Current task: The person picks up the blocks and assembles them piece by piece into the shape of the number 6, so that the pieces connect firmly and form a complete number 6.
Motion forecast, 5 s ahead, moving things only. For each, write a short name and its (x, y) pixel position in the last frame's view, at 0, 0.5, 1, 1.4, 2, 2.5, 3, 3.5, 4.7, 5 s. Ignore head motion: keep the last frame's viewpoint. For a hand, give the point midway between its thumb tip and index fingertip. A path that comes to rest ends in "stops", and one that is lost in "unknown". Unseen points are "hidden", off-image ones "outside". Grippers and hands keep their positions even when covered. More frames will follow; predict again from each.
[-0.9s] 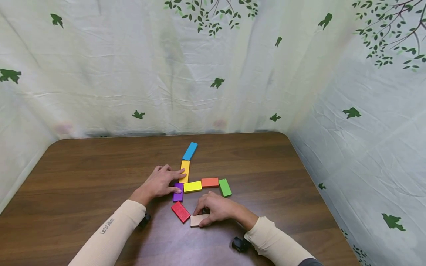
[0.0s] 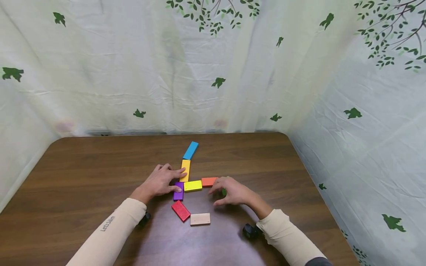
green block: (224, 191) (225, 187) (225, 187) (224, 187) (224, 188) (226, 191) (226, 195) (223, 199) (216, 206) (216, 207)
right hand: (205, 200) (216, 190) (217, 187) (217, 187) (217, 188) (218, 190) (218, 195) (214, 199) (209, 206) (208, 207)

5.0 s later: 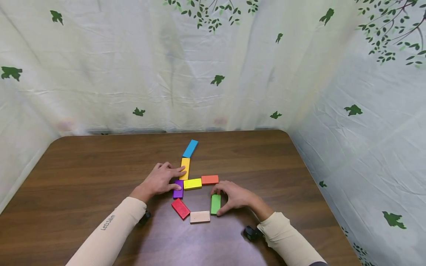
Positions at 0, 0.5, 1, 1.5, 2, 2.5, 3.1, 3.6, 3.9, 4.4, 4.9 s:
right hand: (207, 205) (207, 205) (207, 206) (206, 192) (203, 181) (203, 179) (203, 181) (203, 183) stops

